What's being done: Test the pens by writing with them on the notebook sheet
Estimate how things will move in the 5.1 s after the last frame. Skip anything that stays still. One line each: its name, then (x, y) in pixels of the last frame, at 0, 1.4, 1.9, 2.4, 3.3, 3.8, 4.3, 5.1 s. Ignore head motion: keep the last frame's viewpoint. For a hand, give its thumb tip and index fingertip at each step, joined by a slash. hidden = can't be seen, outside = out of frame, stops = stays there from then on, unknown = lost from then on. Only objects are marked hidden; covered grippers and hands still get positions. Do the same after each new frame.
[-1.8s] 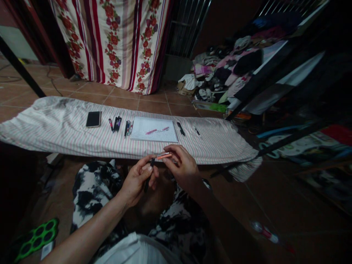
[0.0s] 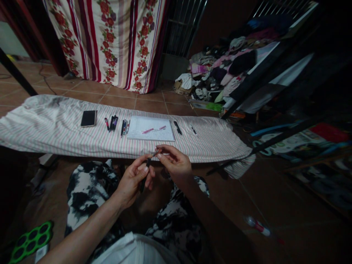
black pen with orange top: (145, 174) (145, 173) (146, 170) (148, 164) (146, 162) (145, 163) (146, 165) (146, 167)
right hand: (158, 155)/(157, 148) (158, 152)/(160, 147) (159, 153)/(162, 147) (158, 152)/(160, 146) (152, 152)/(154, 148) (150, 152)/(153, 150) (149, 154)/(152, 154) (150, 157)/(152, 157)

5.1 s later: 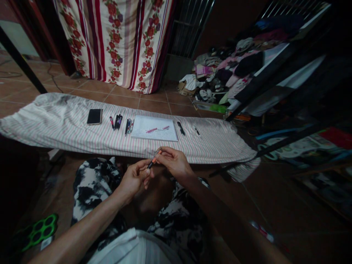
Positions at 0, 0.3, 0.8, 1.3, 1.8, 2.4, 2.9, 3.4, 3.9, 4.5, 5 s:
black pen with orange top: (151, 165) (151, 165) (150, 167) (149, 168) (150, 166) (151, 167) (146, 164) (148, 165) (146, 168) (144, 163) (141, 152)
orange pen cap: (156, 158) (155, 158) (155, 160) (155, 161) (155, 160) (153, 157) (151, 154) (151, 159) hidden hidden (144, 134)
left hand: (154, 168)/(156, 161) (155, 168)/(156, 162) (154, 170)/(156, 164) (152, 171)/(156, 166) (152, 170)/(158, 161) (155, 171)/(157, 160) (147, 168)/(154, 162) (150, 170)/(154, 160) (152, 167)/(156, 160) (151, 162)/(155, 154) (147, 153)/(150, 145)
right hand: (155, 155)/(157, 155) (155, 156)/(157, 151) (154, 162)/(155, 159) (154, 161)/(154, 159) (155, 159)/(156, 160) (152, 155)/(159, 164) (151, 157)/(148, 149) (152, 155)/(158, 156) (144, 146)/(156, 150) (148, 144)/(153, 147) (144, 132)/(142, 132)

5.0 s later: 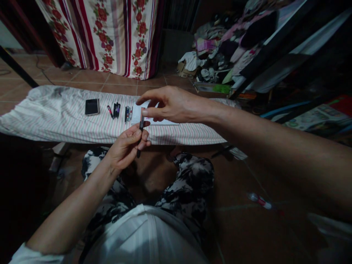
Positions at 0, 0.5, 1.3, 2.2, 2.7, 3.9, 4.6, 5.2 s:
black pen with orange top: (140, 133) (144, 136) (142, 136) (146, 140) (144, 141) (140, 124) (140, 123) (135, 114)
orange pen cap: (142, 114) (145, 119) (145, 117) (149, 126) (146, 124) (129, 108) (132, 105) (135, 107)
left hand: (146, 134)/(150, 126) (149, 136)/(152, 128) (148, 135)/(149, 129) (151, 137)/(154, 131) (148, 136)/(151, 134) (137, 117)/(140, 114) (139, 115)/(140, 114) (138, 117)/(137, 116)
right hand: (141, 112)/(140, 113) (140, 113)/(149, 117) (141, 114)/(141, 118) (148, 126)/(144, 126) (143, 125)/(143, 126) (146, 138)/(140, 138) (140, 139)/(138, 141) (142, 133)/(140, 133)

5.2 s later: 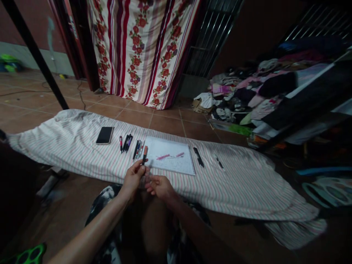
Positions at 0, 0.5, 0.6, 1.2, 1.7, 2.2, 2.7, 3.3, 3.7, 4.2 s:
black pen with orange top: (144, 158) (133, 149) (132, 149) (131, 147) (132, 149) (134, 150) stops
orange pen cap: (146, 150) (135, 143) (134, 143) (133, 141) (133, 144) stops
left hand: (147, 166)/(146, 161) (134, 152)/(133, 151) (133, 151)/(132, 149) (133, 149)/(130, 148) (132, 151)/(130, 148) (134, 151)/(134, 149) (125, 150)/(125, 148) (130, 148)/(129, 149) (131, 148)/(130, 149) (128, 147)/(129, 146)
right hand: (147, 183)/(145, 183) (151, 158)/(148, 158) (154, 156)/(150, 157) (161, 155)/(159, 154) (161, 154)/(159, 154) (160, 154)/(158, 154) stops

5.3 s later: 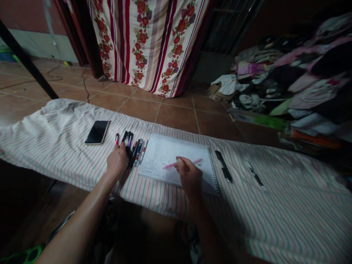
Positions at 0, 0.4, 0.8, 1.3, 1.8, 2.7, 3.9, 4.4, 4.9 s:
pink pen barrel: (170, 166) (170, 166) (170, 166) (170, 166) (172, 163) (165, 156) (156, 158) stops
left hand: (124, 151)/(125, 146) (125, 150)/(124, 148) (126, 152)/(125, 151) (170, 164)/(170, 160) (171, 165)/(169, 165) (165, 160)/(165, 160) (156, 161)/(154, 160) stops
right hand: (180, 160)/(176, 158) (196, 159)/(191, 158) (200, 159)/(195, 159) (207, 168)/(201, 161) (200, 168)/(194, 164) (190, 162)/(187, 159) (192, 163)/(188, 162) (188, 168)/(186, 166) (189, 167)/(186, 165)

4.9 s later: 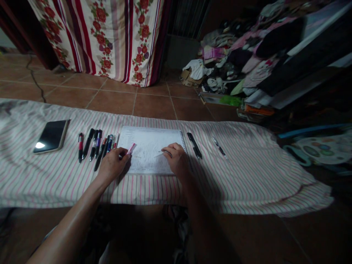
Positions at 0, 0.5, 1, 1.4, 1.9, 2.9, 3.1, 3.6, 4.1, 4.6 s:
pink pen barrel: (131, 150) (131, 150) (131, 150) (131, 150) (132, 147) (132, 153) (136, 155) (140, 154) stops
thin white ink refill: (162, 154) (162, 154) (164, 152) (164, 146) (161, 145) (159, 138) (158, 139) (159, 139) (159, 140) (149, 144)
left hand: (129, 155)/(128, 155) (129, 154)/(127, 154) (129, 155)/(127, 154) (129, 155)/(128, 154) (131, 153)/(132, 153) (134, 154)/(137, 155) (137, 157)/(140, 157) stops
right hand: (164, 153)/(161, 152) (165, 153)/(163, 153) (165, 153)/(164, 153) (165, 148)/(162, 144) (156, 146)/(154, 139) (158, 137)/(155, 138) (158, 137)/(154, 138) (159, 139)/(154, 139) (157, 141)/(152, 141) (146, 149)/(141, 147)

